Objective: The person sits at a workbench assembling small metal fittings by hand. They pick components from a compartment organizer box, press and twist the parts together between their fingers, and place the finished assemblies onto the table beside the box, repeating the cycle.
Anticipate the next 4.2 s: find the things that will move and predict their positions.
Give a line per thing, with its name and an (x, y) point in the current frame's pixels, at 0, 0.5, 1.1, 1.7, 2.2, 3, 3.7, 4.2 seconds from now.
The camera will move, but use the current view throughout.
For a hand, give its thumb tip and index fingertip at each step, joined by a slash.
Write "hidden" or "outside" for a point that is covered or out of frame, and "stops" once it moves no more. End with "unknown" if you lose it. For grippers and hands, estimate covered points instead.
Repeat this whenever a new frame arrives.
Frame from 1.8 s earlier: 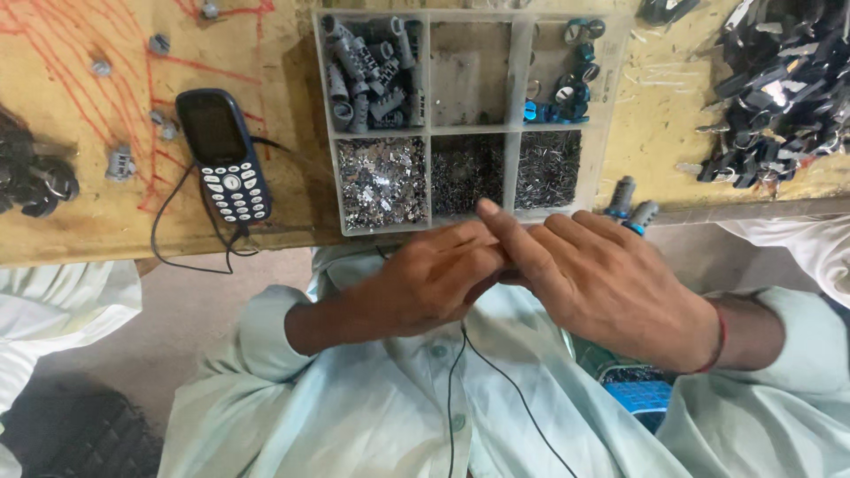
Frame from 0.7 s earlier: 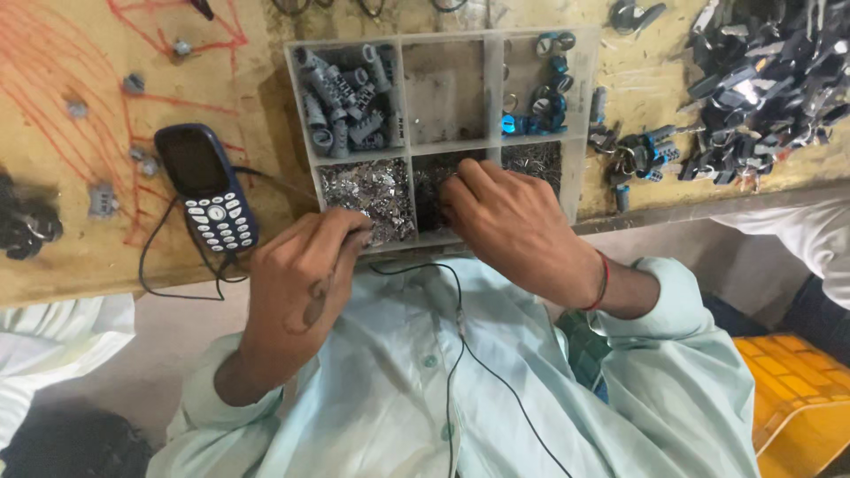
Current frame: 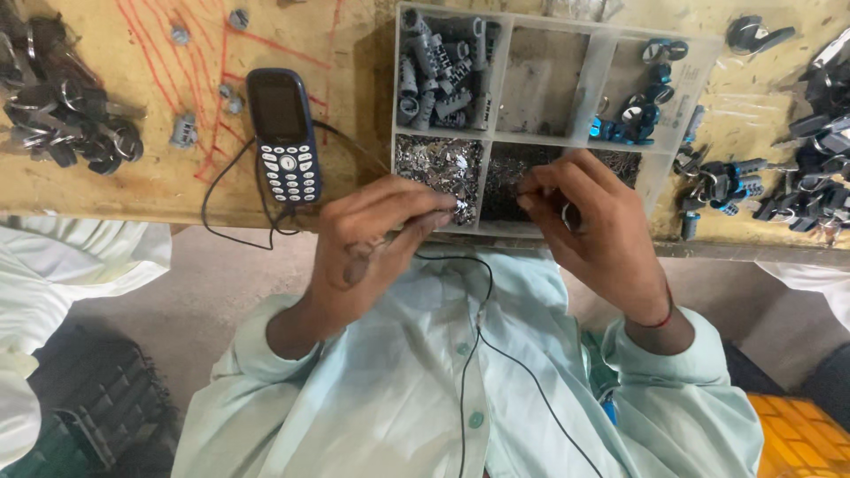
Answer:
left hand: (445, 217)/(449, 199) (514, 251)/(533, 228) (517, 249)/(527, 233) (526, 261)/(532, 236) (506, 226)/(517, 215) (522, 242)/(526, 233) (507, 230)/(515, 226) (503, 237)/(506, 229)
right hand: (531, 204)/(531, 190) (546, 256)/(554, 249) (549, 255)/(548, 250) (543, 260)/(549, 246) (588, 204)/(598, 196) (544, 246)/(557, 240) (554, 136)/(562, 106) (440, 70)/(445, 20)

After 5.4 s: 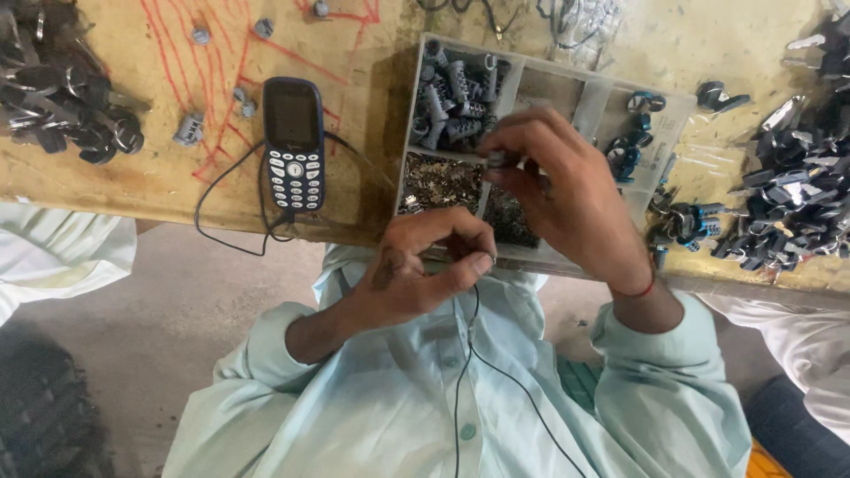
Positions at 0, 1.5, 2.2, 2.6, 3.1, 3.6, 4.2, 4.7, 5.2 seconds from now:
bunch of keys with grey and blue lock cylinders: (684, 222) (684, 222) (684, 222) (684, 222) (684, 222) (673, 215) (802, 190) (674, 251) (658, 261)
grey slotted lock cylinder: (502, 158) hidden (524, 253) (518, 262) (510, 272) (515, 272) (505, 253) (533, 276) hidden
round blue lock cap: hidden hidden (533, 253) (531, 263) (527, 278) (530, 279) (521, 260) (548, 276) hidden
left hand: (483, 262)/(482, 250) (502, 270)/(512, 255) (511, 271)/(513, 264) (502, 290)/(528, 264) (516, 285)/(533, 260) (518, 292)/(538, 266) (509, 270)/(525, 247) (524, 275)/(550, 251) (504, 290)/(517, 281)
right hand: (501, 183)/(492, 151) (633, 119)/(642, 117) (543, 254)/(549, 246) (506, 284)/(520, 257) (700, 216)/(710, 208) (655, 218)/(667, 204) outside (568, 305)/(602, 258) (575, 318)/(544, 253)

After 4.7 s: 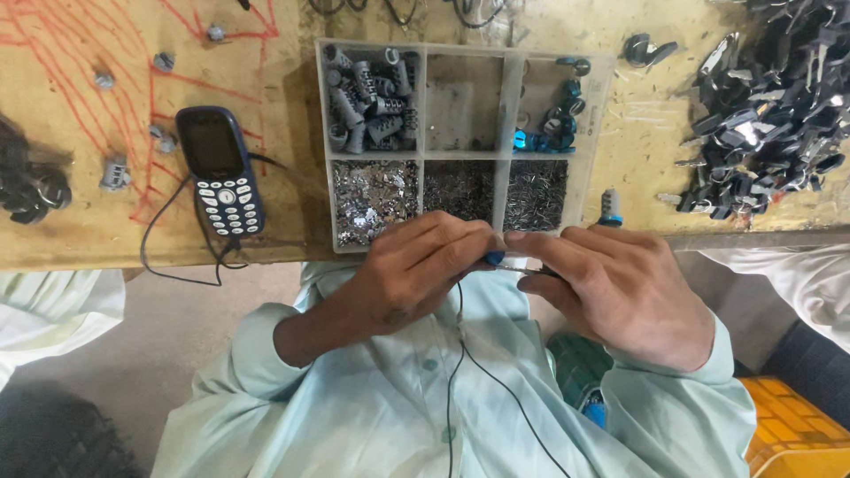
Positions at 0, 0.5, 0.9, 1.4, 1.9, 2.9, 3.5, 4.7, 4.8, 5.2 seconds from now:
bunch of keys with grey and blue lock cylinders: (610, 212) (605, 224) (631, 268) (636, 149) stops
left hand: (475, 260)/(489, 233) (462, 279)/(472, 268) (486, 276)/(461, 237) (377, 218)/(372, 204) (374, 227)/(363, 211) (456, 242)/(457, 227) (454, 250)/(450, 238) (467, 245)/(470, 240) (470, 251)/(474, 243) (466, 252)/(466, 241)
right hand: (526, 284)/(539, 232) (540, 295)/(493, 235) (660, 215)/(666, 155) (467, 210)/(470, 193) (476, 213)/(471, 199) (484, 237)/(475, 237) (469, 247)/(479, 221) (484, 254)/(494, 238) (484, 259)/(493, 244) (488, 250)/(508, 238)

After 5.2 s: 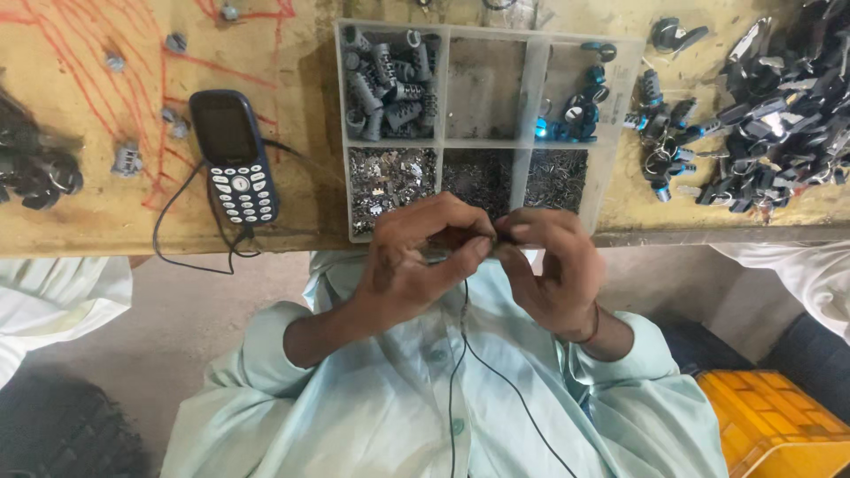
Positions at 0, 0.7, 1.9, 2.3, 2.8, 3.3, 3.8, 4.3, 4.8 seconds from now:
round blue lock cap: hidden hidden hidden hidden hidden (612, 107) (550, 110) (507, 223) (505, 230)
left hand: (484, 243)/(483, 231) (461, 258)/(465, 249) (461, 248)/(447, 248) (476, 248)/(468, 212) (480, 251)/(485, 238) (467, 247)/(464, 229) (457, 243)/(457, 226) (461, 251)/(476, 228) (475, 261)/(476, 253)
right hand: (505, 241)/(526, 229) (392, 111)/(381, 75) (492, 234)/(473, 215) (470, 234)/(476, 200) (567, 88)/(571, 63) (632, 98)/(632, 89) (566, 119)/(559, 90) (519, 241)/(511, 205) (519, 239)/(510, 204)

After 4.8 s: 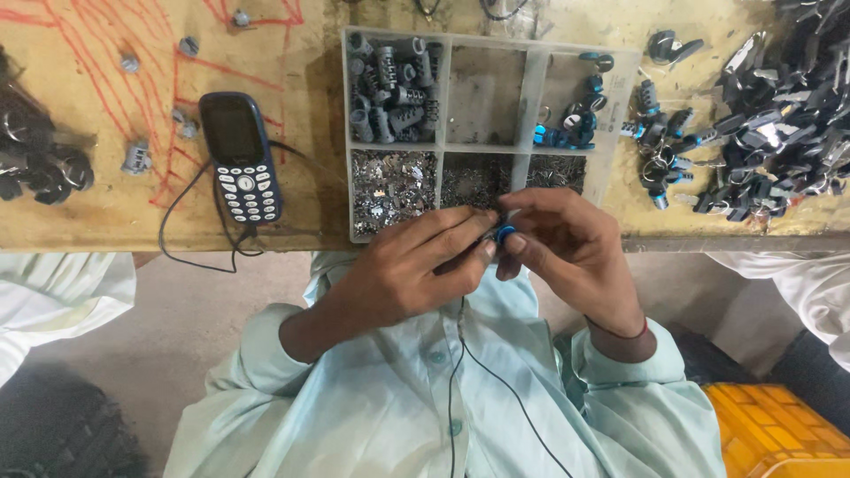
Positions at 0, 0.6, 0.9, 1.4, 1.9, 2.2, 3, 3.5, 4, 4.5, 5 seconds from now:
bunch of keys with grey and blue lock cylinders: (663, 143) (663, 143) (663, 143) (663, 143) (645, 153) (646, 156) (846, 214) (640, 210) (642, 218) (620, 219) (538, 292)
grey slotted lock cylinder: (490, 236) (480, 240) (475, 241) (466, 244) (460, 244) (467, 248) (476, 260) (511, 262) (507, 262) (503, 261) (500, 261)
round blue lock cap: (505, 235) (475, 265) (487, 269) (482, 247) (478, 245) (483, 251) (491, 263) (528, 260) (523, 261) (519, 263) (515, 264)
left hand: (475, 264)/(475, 257) (469, 268)/(485, 238) (472, 273)/(486, 250) (474, 256)/(480, 229) (470, 258)/(477, 229) (479, 262)/(483, 233) (485, 271)/(493, 244) (517, 267)/(528, 237) (490, 264)/(496, 246) (485, 284)/(493, 274) (497, 278)/(491, 226)
right hand: (518, 243)/(510, 209) (481, 270)/(477, 233) (535, 247)/(536, 220) (715, 154)/(708, 156) (640, 138)/(648, 129) (649, 142)/(653, 135) outside (555, 273)/(566, 249) (554, 278)/(511, 206) (551, 297)/(497, 221) (552, 286)/(526, 194)

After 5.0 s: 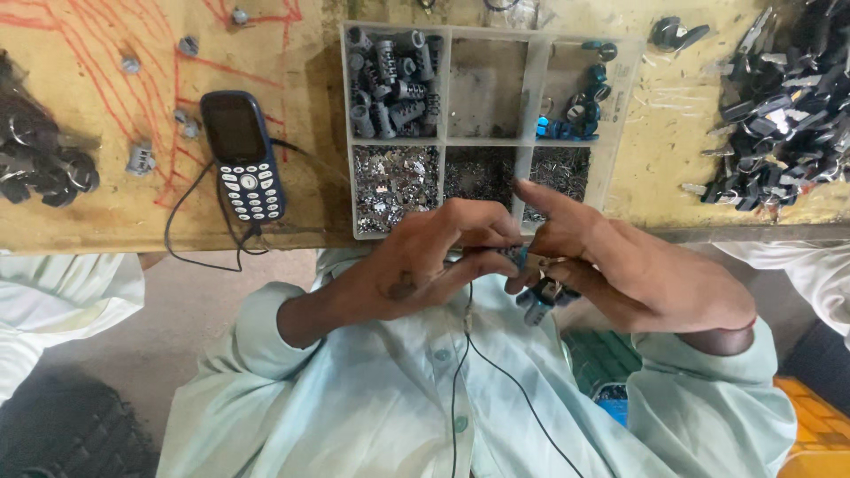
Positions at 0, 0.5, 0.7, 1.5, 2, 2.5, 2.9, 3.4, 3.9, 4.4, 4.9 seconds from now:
bunch of keys with grey and blue lock cylinders: (545, 285) (643, 166) (717, 85) outside (741, 65) outside outside outside hidden hidden hidden
left hand: (503, 272)/(496, 219) (450, 187)/(425, 140) (430, 167)/(416, 127) (447, 147)/(461, 129) (460, 155)/(472, 139) (455, 162)/(470, 142) (465, 160)/(476, 145) (391, 198)/(386, 175) (398, 215)/(387, 207) (404, 222)/(393, 206) (463, 228)/(465, 216)
right hand: (558, 279)/(530, 186) (699, 100)/(709, 22) (791, 38)/outside outside (844, 19)/(819, 11) outside outside (476, 190)/(478, 173) (470, 195)/(469, 180) (475, 206)/(475, 195) (496, 229)/(498, 223)

